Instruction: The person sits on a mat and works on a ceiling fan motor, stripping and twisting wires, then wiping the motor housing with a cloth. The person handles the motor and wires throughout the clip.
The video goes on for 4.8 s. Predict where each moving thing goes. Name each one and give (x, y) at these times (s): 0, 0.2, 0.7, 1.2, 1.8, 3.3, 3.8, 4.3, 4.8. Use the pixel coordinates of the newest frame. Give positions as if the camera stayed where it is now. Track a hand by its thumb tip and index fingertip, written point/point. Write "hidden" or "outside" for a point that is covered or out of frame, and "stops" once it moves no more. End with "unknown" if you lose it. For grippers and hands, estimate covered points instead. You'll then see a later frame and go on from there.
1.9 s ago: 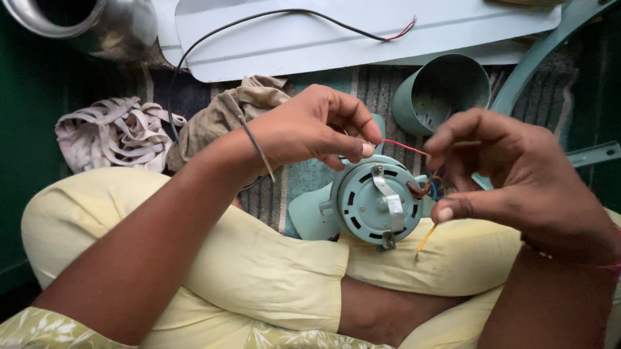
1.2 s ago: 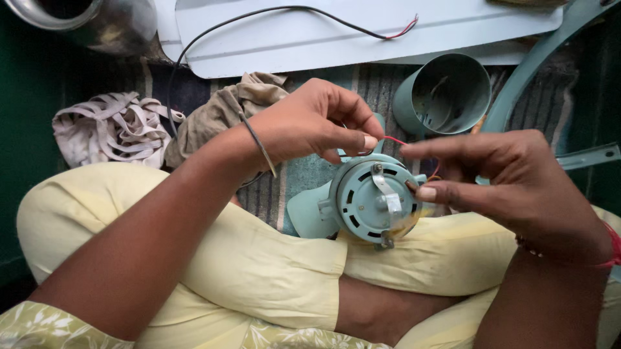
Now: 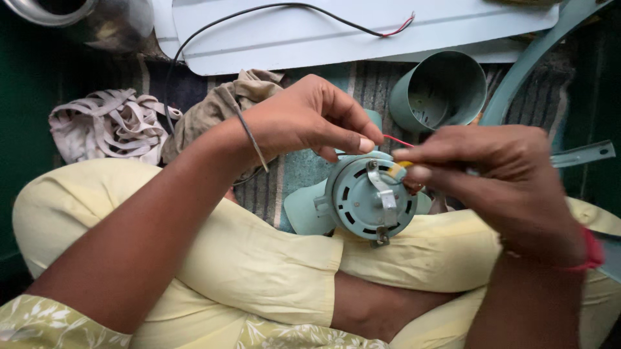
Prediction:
black power cable: (194, 36) (197, 35) (202, 37) (199, 33) (197, 27) (195, 21) (193, 28) stops
left hand: (366, 149)/(373, 142) (362, 147)/(375, 140) (349, 138)/(366, 123) (353, 131)/(356, 123) (361, 120)/(361, 123) (357, 126)/(362, 115) (370, 124)/(355, 124) (362, 141)/(354, 138) (359, 136)/(350, 141)
right hand: (416, 175)/(403, 154) (386, 155)/(378, 134) (374, 140)/(377, 128) (372, 140)/(375, 128) (363, 142)/(369, 133) (374, 137)/(379, 127) (373, 138)/(377, 132) (366, 137)/(376, 134) (364, 142)/(370, 140)

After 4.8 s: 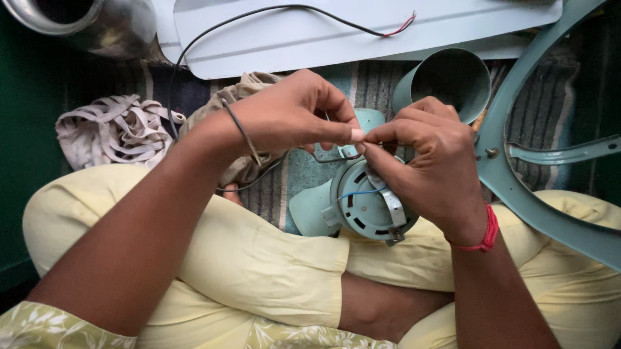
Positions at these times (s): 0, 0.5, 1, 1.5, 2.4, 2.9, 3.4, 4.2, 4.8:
left hand: (357, 138)/(349, 143) (361, 129)/(355, 139) (357, 138)/(358, 130) (358, 133)/(344, 155) (358, 134)/(341, 157) (349, 153)/(357, 139) (360, 147)/(346, 148) (358, 154)/(362, 140) (366, 157)/(361, 141)
right hand: (362, 145)/(368, 143) (366, 144)/(371, 141) (366, 148)/(368, 141) (361, 155)/(367, 147) (360, 151)/(367, 147) (365, 153)/(365, 151) (359, 154)/(361, 149) (368, 148)/(369, 142) (377, 157)/(372, 149)

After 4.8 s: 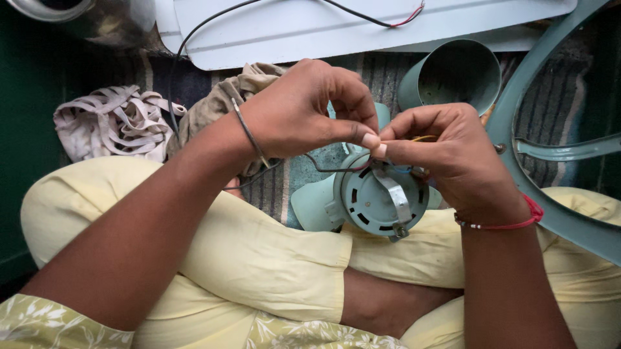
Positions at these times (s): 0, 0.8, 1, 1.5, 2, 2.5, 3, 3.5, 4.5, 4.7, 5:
left hand: (372, 148)/(366, 132) (367, 140)/(360, 128) (365, 146)/(369, 131) (379, 118)/(365, 107) (360, 128)/(355, 122) (357, 120)/(351, 136) (364, 129)/(360, 115) (351, 116)/(355, 134) (367, 121)/(351, 132) (359, 128)/(349, 129) (360, 129)/(358, 117)
right hand: (382, 148)/(378, 141) (365, 139)/(370, 141) (368, 140)/(369, 140) (376, 131)/(377, 127) (372, 140)/(371, 138) (369, 131)/(376, 131) (370, 134)/(371, 132) (363, 138)/(365, 135) (364, 134)/(365, 126) (365, 135)/(367, 130) (370, 134)/(369, 129)

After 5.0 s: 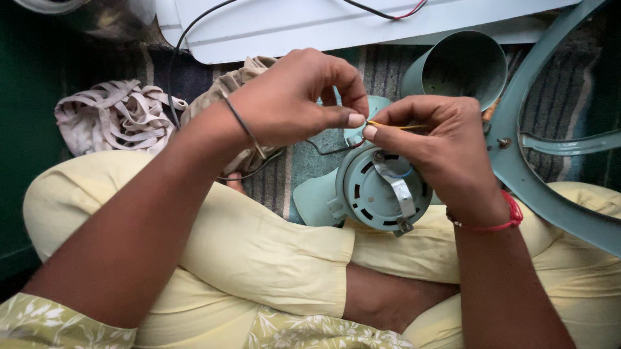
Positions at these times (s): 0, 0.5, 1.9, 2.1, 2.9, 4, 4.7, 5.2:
left hand: (360, 125)/(358, 113) (364, 122)/(356, 126) (365, 127)/(380, 122) (373, 138)/(381, 129) (361, 111)/(352, 117) (353, 99)/(352, 104) (363, 133)/(365, 119) (358, 121)/(349, 114)
right hand: (371, 131)/(369, 125) (365, 132)/(366, 126) (399, 138)/(394, 117) (395, 140)/(388, 123) (384, 162)/(381, 157) (416, 132)/(398, 130) (485, 66)/(416, 89) (454, 78)/(404, 96)

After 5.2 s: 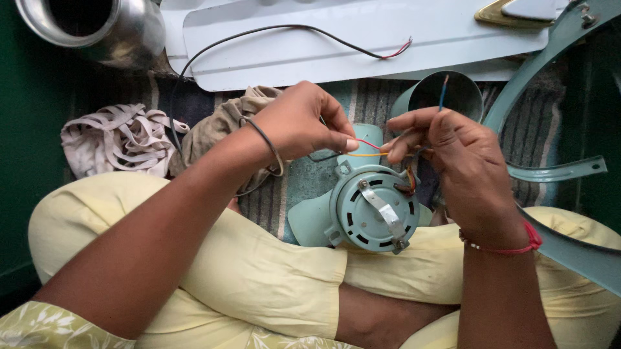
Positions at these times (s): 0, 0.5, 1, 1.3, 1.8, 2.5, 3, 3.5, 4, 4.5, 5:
teal fan motor with coloured wires: (375, 209) (378, 206) (375, 209) (374, 210) (372, 214) (377, 213) (393, 209) (381, 205) (396, 225) (395, 215) (388, 218)
beige cloth: (219, 126) (219, 126) (219, 126) (219, 126) (219, 126) (219, 126) (219, 126) (219, 126) (219, 126) (219, 126) (278, 154)
black power cable: (199, 53) (200, 51) (197, 55) (195, 56) (193, 59) (191, 51) (212, 35) (208, 46) (216, 62) (219, 62) (243, 49)
left hand: (355, 148)/(347, 142) (351, 127)/(343, 119) (348, 159)/(350, 147) (352, 146)/(356, 131) (353, 159)/(362, 137) (374, 127)/(372, 123) (388, 96)/(392, 131) (396, 135)/(392, 123) (441, 154)/(427, 164) (365, 138)/(350, 130) (292, 130)/(284, 115)
right hand: (441, 115)/(397, 127) (436, 110)/(394, 124) (411, 117)/(398, 123) (422, 110)/(396, 121) (418, 117)/(385, 128) (402, 141)/(386, 133) (412, 149)/(404, 139) (436, 177)/(434, 153) (452, 180)/(443, 162) (491, 179)/(472, 167) outside/(555, 135)

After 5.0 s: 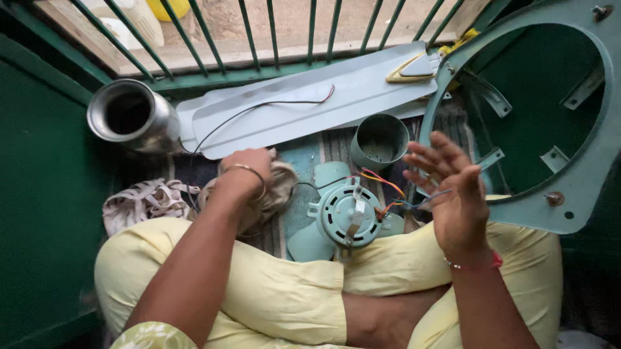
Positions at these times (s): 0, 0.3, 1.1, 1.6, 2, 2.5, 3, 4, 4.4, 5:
teal fan motor with coloured wires: (349, 214) (349, 214) (351, 205) (332, 179) (328, 169) (325, 166) (325, 166) (331, 174) (331, 167) (341, 167)
beige cloth: (264, 191) (255, 141) (283, 188) (293, 174) (264, 184) (261, 157) (333, 203) (321, 177) (321, 193) (328, 201)
left hand: (272, 174)/(265, 165) (236, 115)/(251, 102) (335, 163)/(333, 160) (299, 154)/(297, 141) (316, 151)/(313, 159) (265, 121)/(266, 117) (355, 194)/(369, 186) (330, 195)/(341, 152) (341, 179)/(339, 144) (344, 166)/(341, 147)
right hand: (480, 173)/(436, 138) (380, 227)/(398, 189) (369, 179)/(365, 182) (354, 150)/(342, 157) (350, 145)/(342, 154) (366, 160)/(393, 138) (371, 218)/(391, 182) (375, 179)/(369, 157) (354, 203)/(358, 183) (358, 190)/(354, 165)

